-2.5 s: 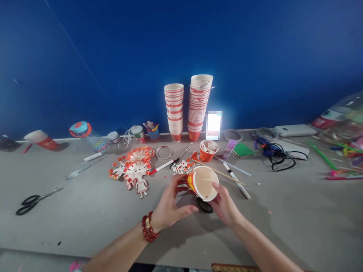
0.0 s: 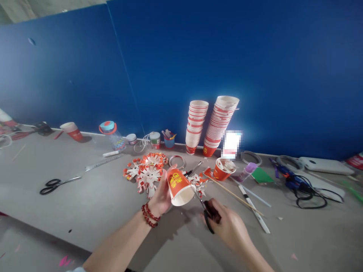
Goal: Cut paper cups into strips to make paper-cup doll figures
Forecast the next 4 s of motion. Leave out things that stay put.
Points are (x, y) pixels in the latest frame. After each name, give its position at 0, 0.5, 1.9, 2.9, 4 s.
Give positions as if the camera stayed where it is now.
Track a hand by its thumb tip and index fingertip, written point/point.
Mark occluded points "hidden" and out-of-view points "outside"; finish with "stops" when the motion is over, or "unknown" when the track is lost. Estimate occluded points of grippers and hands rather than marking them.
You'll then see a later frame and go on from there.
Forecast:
orange paper cup: (180, 187) (173, 179) (184, 192) stops
black-handled scissors: (204, 206) (210, 222) (205, 226) stops
left hand: (168, 169)/(178, 167) (168, 173)/(171, 164) (180, 189)/(180, 170) (179, 186)/(179, 171) (179, 186)/(179, 172)
right hand: (202, 214)/(210, 216) (214, 234)/(212, 237) (208, 236)/(204, 241) (202, 234)/(204, 243) (204, 238)/(203, 247)

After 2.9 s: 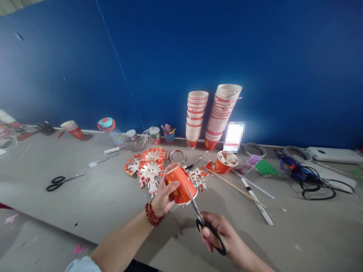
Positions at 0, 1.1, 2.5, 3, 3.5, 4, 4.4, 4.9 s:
right hand: (201, 229)/(205, 236) (203, 232)/(204, 239) (204, 230)/(204, 243) (207, 230)/(202, 238) (205, 236)/(204, 235) (211, 235)/(205, 238) (204, 229)/(206, 235) (201, 231)/(206, 236)

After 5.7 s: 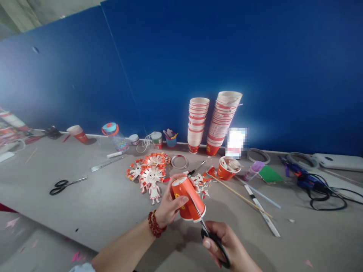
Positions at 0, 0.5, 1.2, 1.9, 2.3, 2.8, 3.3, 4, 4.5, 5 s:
left hand: (187, 199)/(185, 179) (192, 205)/(189, 182) (188, 195)/(184, 176) (179, 189)/(180, 172) (180, 189)/(182, 173) (180, 188)/(182, 172) (180, 188)/(182, 172) (179, 189)/(182, 173) (180, 192)/(182, 174) (182, 194)/(184, 177)

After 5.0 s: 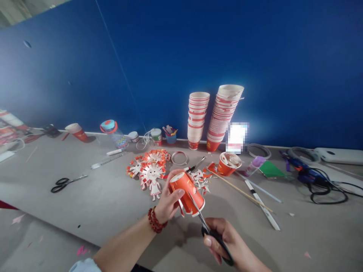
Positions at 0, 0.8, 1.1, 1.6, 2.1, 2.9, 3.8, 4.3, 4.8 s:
orange paper cup: (187, 193) (193, 201) (192, 199) (193, 200) (179, 185) (186, 190) (185, 190) (186, 190) (187, 193)
left hand: (182, 190)/(184, 173) (191, 198)/(189, 179) (191, 198)/(190, 180) (192, 199)/(190, 179) (171, 175)/(173, 162) (179, 182)/(178, 164) (178, 182)/(178, 164) (179, 183)/(179, 165) (181, 185)/(182, 168)

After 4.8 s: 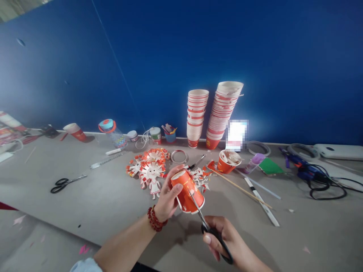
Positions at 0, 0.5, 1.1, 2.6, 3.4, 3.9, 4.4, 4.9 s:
orange paper cup: (187, 191) (190, 195) (193, 200) (184, 186) (186, 188) (186, 188) (187, 190) (188, 191)
left hand: (181, 184)/(182, 167) (183, 188)/(185, 174) (189, 193)/(190, 177) (179, 180)/(174, 163) (182, 184)/(176, 164) (181, 183)/(176, 164) (184, 186)/(179, 167) (184, 186)/(180, 169)

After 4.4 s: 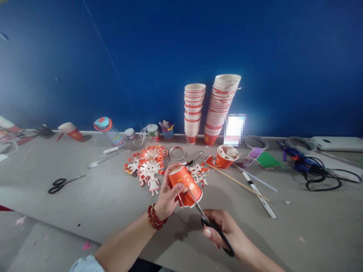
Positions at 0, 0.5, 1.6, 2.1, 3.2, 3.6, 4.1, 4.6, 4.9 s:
orange paper cup: (185, 187) (186, 187) (191, 192) (193, 195) (192, 190) (176, 177) (184, 184) stops
left hand: (182, 183)/(177, 163) (182, 183)/(178, 166) (189, 190)/(185, 174) (193, 194)/(188, 175) (188, 185)/(183, 169) (168, 170)/(169, 159) (181, 182)/(175, 162) stops
right hand: (204, 230)/(213, 233) (202, 228)/(211, 231) (203, 226)/(210, 231) (201, 228)/(205, 230) (197, 225)/(205, 230) (200, 238)/(209, 238) (203, 230)/(209, 235) stops

